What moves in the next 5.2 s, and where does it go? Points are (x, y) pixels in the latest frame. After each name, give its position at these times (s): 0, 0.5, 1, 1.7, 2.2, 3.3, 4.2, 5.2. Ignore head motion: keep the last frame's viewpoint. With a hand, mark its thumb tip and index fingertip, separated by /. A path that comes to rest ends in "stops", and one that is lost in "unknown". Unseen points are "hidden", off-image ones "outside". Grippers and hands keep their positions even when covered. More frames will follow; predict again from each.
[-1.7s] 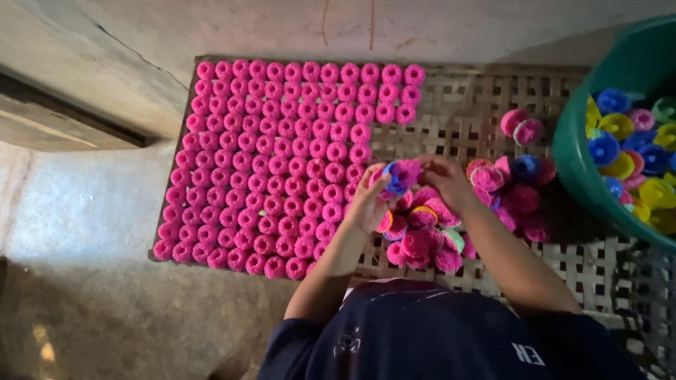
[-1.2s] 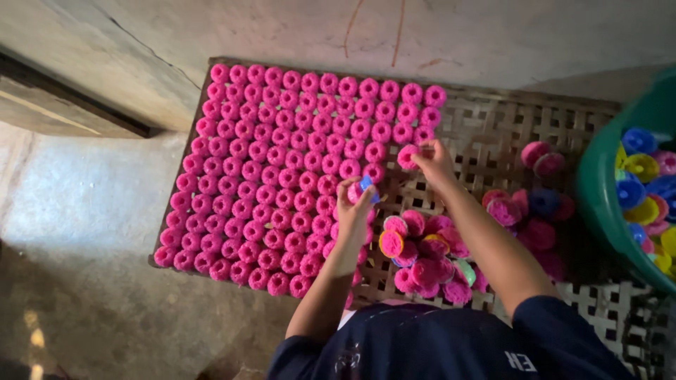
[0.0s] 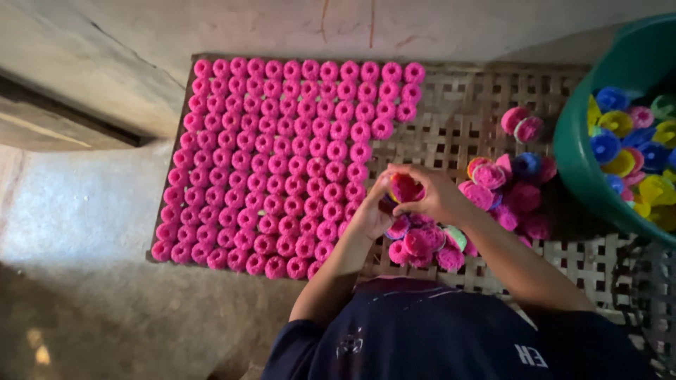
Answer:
pink ring-shaped cracker: (407, 187) (404, 194) (398, 192) (401, 173) (399, 140) (432, 117) stops
pink ring-shaped cracker: hidden hidden hidden (380, 230) (380, 230) (380, 213) (407, 205) (394, 206)
blue plastic mold: hidden (386, 191) (382, 188) (378, 178) (357, 184) hidden hidden hidden
yellow plastic mold: (394, 190) (394, 194) (389, 187) (384, 179) (364, 187) (608, 156) hidden hidden
yellow plastic mold: (383, 232) (383, 232) (383, 232) (383, 232) (383, 232) (382, 214) (399, 205) (387, 203)
left hand: (384, 180)/(395, 170) (390, 188)/(394, 178) (385, 185)/(390, 177) (387, 179)/(380, 168) (366, 184)/(356, 174) (388, 226)/(376, 189) (406, 227)/(402, 182) (379, 201)/(396, 186)
right hand: (398, 214)/(395, 170) (408, 198)/(408, 191) (400, 202)/(396, 187) (404, 178)/(409, 167) (399, 137)/(409, 136) (550, 165)/(589, 146) (409, 218)/(411, 200) (406, 205)/(397, 201)

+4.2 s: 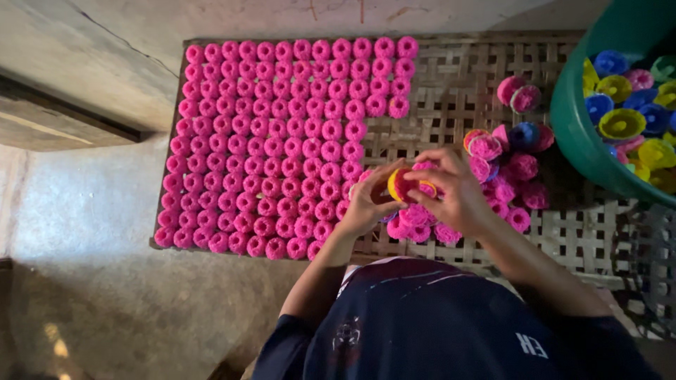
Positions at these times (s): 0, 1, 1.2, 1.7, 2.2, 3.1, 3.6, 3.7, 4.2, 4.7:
pink ring-shaped cracker: (405, 186) (392, 185) (396, 179) (409, 159) (413, 145) (418, 103) stops
pink ring-shaped cracker: hidden hidden hidden hidden (396, 198) (396, 186) (423, 172) (419, 169) (420, 163) (425, 160)
yellow plastic mold: (397, 186) (384, 185) (387, 179) (393, 173) (383, 161) (361, 162) (400, 168) (400, 165) (400, 160) (395, 159)
pale green plastic mold: hidden hidden hidden hidden (394, 200) (392, 189) (409, 174) (407, 172) (403, 167) (403, 161)
left hand: (406, 208)/(400, 162) (377, 183)/(395, 167) (375, 173)/(398, 165) (380, 163)/(399, 164) (384, 161)/(382, 152) (353, 159)/(358, 153) (402, 165)/(417, 155) (398, 164)/(412, 155) (406, 164)/(411, 152) (412, 166)/(403, 152)
right hand: (408, 199)/(410, 180) (404, 186)/(395, 182) (406, 194)/(400, 184) (416, 173)/(417, 167) (407, 152)/(409, 142) (393, 197)/(384, 166) (413, 196)/(415, 152) (418, 190)/(421, 152) (423, 172)/(424, 163) (410, 172)/(413, 162)

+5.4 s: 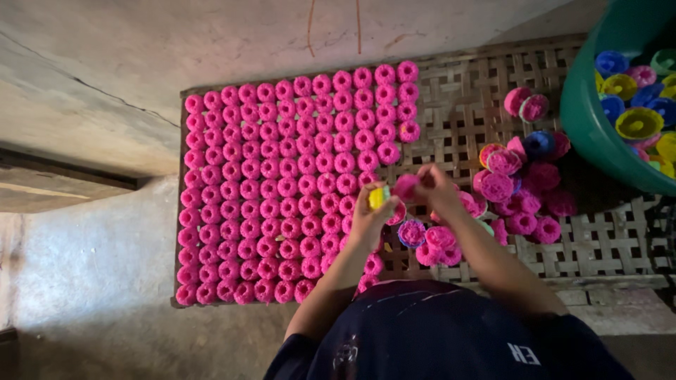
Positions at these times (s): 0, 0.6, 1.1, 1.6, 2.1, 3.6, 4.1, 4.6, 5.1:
pink ring-shaped cracker: (407, 187) (412, 158) stops
pink ring-shaped cracker: (395, 212) (395, 212) (395, 212) (401, 212) (403, 203) (401, 165) stops
pink ring-shaped cracker: hidden hidden hidden hidden hidden (444, 172) (412, 207) (416, 192) (423, 165)
yellow plastic mold: (377, 197) (355, 205) (353, 207) (361, 206) (372, 205) (372, 214) (389, 202) (373, 201) (367, 203)
pale green plastic mold: (386, 194) (364, 208) (361, 211) (383, 210) (380, 203) (375, 210) (378, 206) (380, 200) (372, 202)
pink plastic mold: (395, 213) (395, 213) (395, 213) (394, 212) (389, 205) (382, 206) (399, 204) (387, 200) (379, 203)
pink plastic mold: hidden hidden hidden hidden hidden (443, 172) (406, 205) (396, 200) (386, 204)
left hand: (392, 198)/(382, 185) (367, 204)/(359, 194) (362, 204)/(355, 196) (381, 203)/(396, 194) (386, 203)/(379, 193) (368, 198)/(377, 191) (397, 203)/(403, 190) (385, 199)/(384, 186) (376, 201)/(373, 190)
right hand: (412, 184)/(419, 177) (417, 147)/(423, 143) (398, 211)/(391, 185) (401, 235)/(401, 194) (415, 206)/(417, 195) (432, 182)/(444, 156) (411, 218)/(409, 198) (435, 188)/(426, 179) (425, 158)/(437, 145)

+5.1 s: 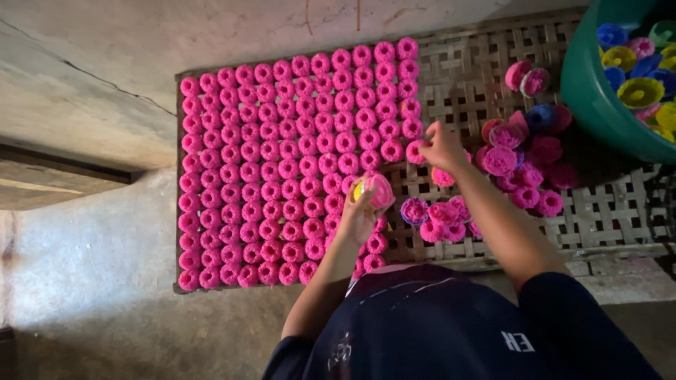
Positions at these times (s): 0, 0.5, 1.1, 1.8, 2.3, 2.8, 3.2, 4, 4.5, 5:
pink ring-shaped cracker: (414, 211) (414, 211) (414, 211) (382, 208) (371, 217) (383, 229) (398, 202) (399, 173) stops
yellow plastic mold: (360, 191) (351, 195) (349, 202) (650, 85) hidden hidden hidden hidden hidden hidden
pale green plastic mold: (365, 190) (356, 194) (357, 201) (659, 89) hidden hidden hidden hidden hidden hidden
pink plastic mold: (373, 191) (363, 194) (365, 200) (667, 93) hidden hidden hidden hidden hidden hidden
pink plastic mold: (379, 192) (370, 194) (372, 200) (675, 95) hidden hidden hidden hidden hidden hidden
blue plastic mold: (413, 213) (413, 213) (413, 213) (382, 209) (367, 218) (373, 225) (383, 208) (368, 215) (385, 212) (388, 207)
orange mold with pink cracker: hidden hidden hidden (399, 194) (399, 194) (399, 194) (399, 194) (399, 194) (447, 176) (431, 203)
left hand: (369, 189)/(366, 178) (360, 191)/(358, 181) (359, 197)/(357, 188) (386, 217)/(380, 182) (379, 232)/(370, 193) (382, 237)/(378, 198) (385, 214)/(382, 190) (375, 218)/(368, 198) (385, 208)/(383, 194) (391, 209)/(398, 195)
right hand: (420, 144)/(431, 131) (421, 146)/(425, 140) (398, 143)/(402, 140) (610, 107)/(665, 78) (391, 221)/(384, 207) (385, 245)/(378, 227) (413, 195)/(409, 190) (399, 173)/(405, 165) (444, 190)/(441, 158) (444, 221)/(431, 182)

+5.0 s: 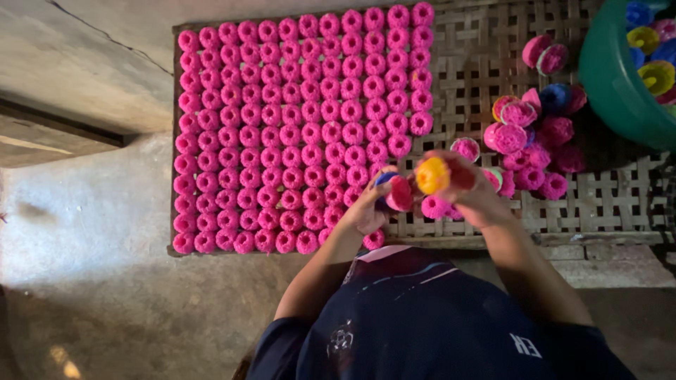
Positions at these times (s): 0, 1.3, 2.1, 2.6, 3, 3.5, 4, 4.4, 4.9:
pink ring-shaped cracker: (400, 193) (398, 192) (404, 174) (409, 173) (404, 170) (404, 162) stops
pink ring-shaped cracker: hidden hidden hidden hidden hidden (432, 189) (404, 199) (402, 196) (405, 192)
blue plastic mold: (384, 182) (382, 181) (375, 194) (350, 187) (353, 190) (364, 192) (380, 190) (384, 193) (388, 187)
pink plastic mold: (395, 193) (391, 192) (388, 189) (362, 180) (364, 182) (376, 183) (389, 192) (391, 194) (396, 187)
pink plastic mold: hidden hidden hidden hidden hidden (431, 190) (399, 198) (396, 196) (400, 189)
orange mold with pink cracker: (432, 175) (469, 160) stops
left hand: (387, 184)/(395, 170) (386, 189)/(388, 166) (369, 175)/(383, 170) (340, 170)/(356, 165) (343, 172)/(358, 167) (356, 174)/(369, 168) (385, 186)/(392, 173) (394, 195)/(399, 180) (397, 188)/(401, 174)
right hand: (441, 198)/(431, 157) (411, 193)/(408, 177) (422, 176)/(416, 169) (411, 170)/(423, 155) (406, 170)/(415, 161) (428, 202)/(428, 176) (401, 224)/(401, 179) (402, 210)/(402, 185) (406, 202)/(407, 189)

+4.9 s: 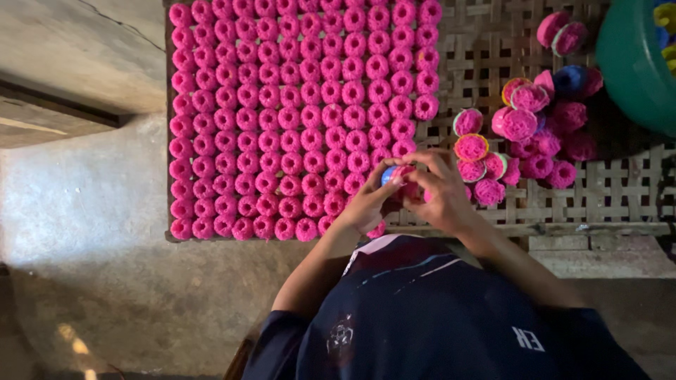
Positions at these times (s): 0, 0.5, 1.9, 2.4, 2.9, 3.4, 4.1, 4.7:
pink ring-shaped cracker: (407, 182) (403, 179) (407, 167) stops
pink ring-shaped cracker: (437, 199) (437, 199) (437, 199) (408, 194) (402, 191) stops
pink ring-shaped cracker: hidden hidden hidden (460, 188) (433, 205) (408, 220) (391, 221) (391, 221)
pink ring-shaped cracker: (489, 192) (489, 192) (489, 192) (489, 192) (489, 192) (489, 192) (482, 179) (425, 132)
blue plastic mold: (389, 176) (384, 173) (347, 165) (347, 162) (344, 164) (345, 163) (359, 160) (354, 170)
pink plastic mold: (397, 176) (392, 175) (357, 165) (356, 163) (354, 166) (353, 165) (369, 161) (364, 173)
pink plastic mold: (401, 178) (397, 177) (364, 166) (362, 164) (360, 167) (359, 167) (375, 163) (370, 175)
left hand: (398, 178)/(403, 163) (392, 173)/(396, 163) (355, 163)/(353, 152) (356, 161)/(354, 150) (354, 163)/(350, 153) (354, 162)/(350, 151) (368, 159)/(365, 149) (361, 168)/(361, 159)
right hand: (407, 192)/(409, 179) (414, 182)/(413, 171) (431, 168)/(433, 162) (413, 198)/(417, 187) (447, 185)/(438, 174) (412, 216)/(419, 206) (481, 189)/(486, 179) (430, 129)/(433, 119)

